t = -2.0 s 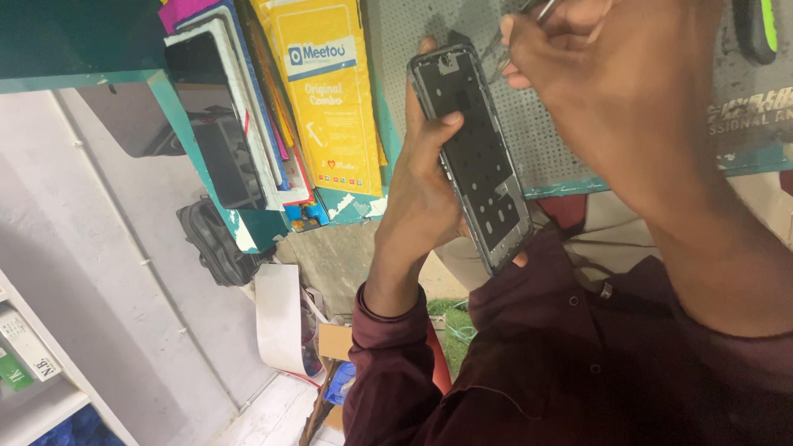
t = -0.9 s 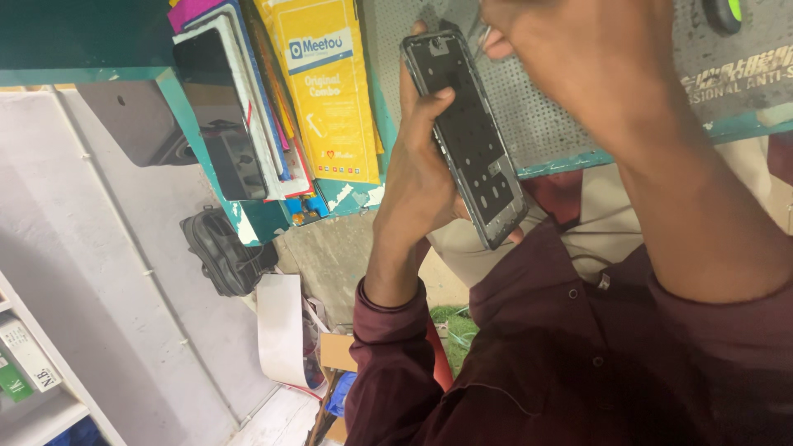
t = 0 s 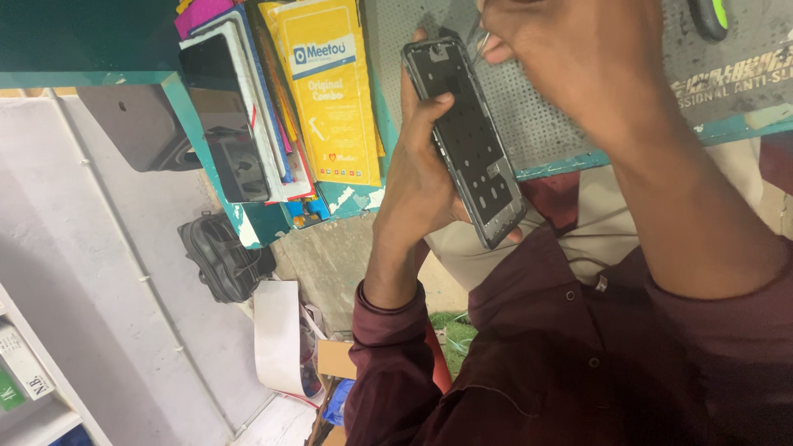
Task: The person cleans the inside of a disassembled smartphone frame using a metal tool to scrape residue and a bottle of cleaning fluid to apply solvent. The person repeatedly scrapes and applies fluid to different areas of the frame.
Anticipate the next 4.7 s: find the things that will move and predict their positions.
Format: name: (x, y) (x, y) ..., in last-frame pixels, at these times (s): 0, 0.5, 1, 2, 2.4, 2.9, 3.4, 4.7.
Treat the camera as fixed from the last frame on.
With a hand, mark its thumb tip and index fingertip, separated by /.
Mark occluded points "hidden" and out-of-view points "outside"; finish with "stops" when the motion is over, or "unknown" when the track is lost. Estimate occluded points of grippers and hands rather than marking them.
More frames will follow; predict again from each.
black smartphone frame: (463, 142) (462, 143) (462, 141) (461, 140) (442, 155) (373, 295) (365, 317) (395, 311)
metal tweezers: (484, 41) (483, 42) (483, 43) (484, 44) (509, 28) outside stops
black cleaning fluid bottle with white label: hidden hidden hidden hidden hidden hidden outside (625, 22)
left hand: (525, 218)/(449, 93) (522, 205)/(447, 96) (520, 227)/(442, 100) (526, 226)/(443, 96) (516, 247)/(397, 120) (395, 343)/(303, 212) (451, 396)/(275, 365) (459, 390)/(329, 369)
right hand: (501, 22)/(499, 29) (502, 24)/(497, 27) (498, 16)/(492, 27) (508, 34)/(502, 40) (500, 8)/(507, 11) outside outside (650, 72)/(514, 90)

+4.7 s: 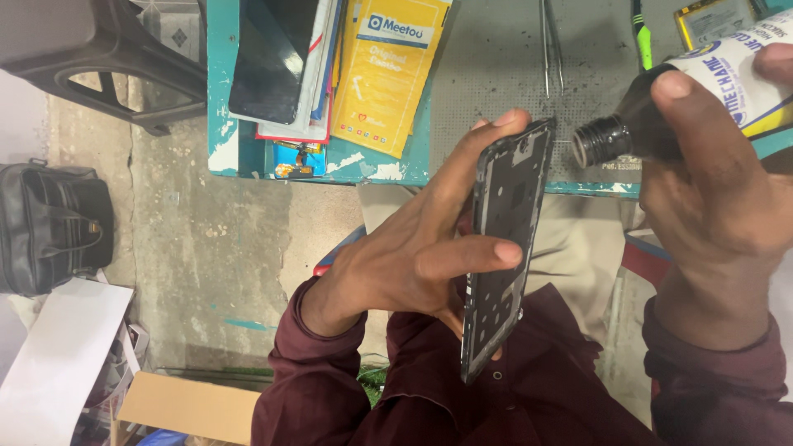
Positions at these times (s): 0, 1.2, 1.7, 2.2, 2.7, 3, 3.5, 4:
black cleaning fluid bottle with white label: (709, 94) (701, 96) (695, 97) (695, 99) (688, 97) (684, 100) stops
left hand: (491, 355)/(520, 251) (492, 353)/(517, 248) (487, 362)/(524, 244) (491, 369)/(521, 228) (493, 364)/(518, 213) (493, 365)/(523, 212) (490, 362)/(526, 209) (489, 364)/(530, 209)
right hand: (671, 139)/(668, 99) (668, 129)/(666, 93) (684, 133)/(662, 98) (680, 135)/(658, 100) (687, 144)/(648, 115) (672, 141)/(641, 118) (676, 138)/(639, 119) (677, 138)/(637, 117)

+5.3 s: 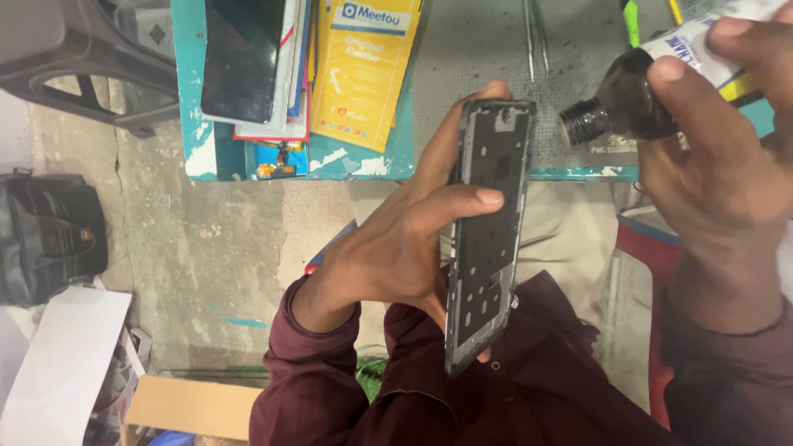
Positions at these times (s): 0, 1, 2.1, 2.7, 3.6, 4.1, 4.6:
right hand: (657, 104)/(668, 69) (663, 105)/(667, 67) (709, 109)/(662, 76) (696, 108)/(656, 81) (687, 116)/(653, 87) (704, 117)/(657, 92) (706, 110)/(653, 91)

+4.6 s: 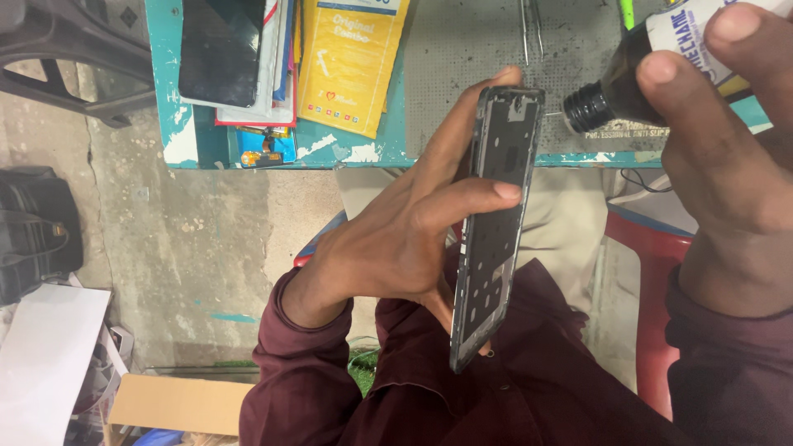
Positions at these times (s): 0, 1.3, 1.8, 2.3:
black cleaning fluid bottle with white label: (675, 59) (675, 44) (687, 43) (673, 50)
right hand: (704, 99)/(653, 78) (696, 83)/(684, 51) (678, 80)/(705, 31) (677, 89)/(680, 46)

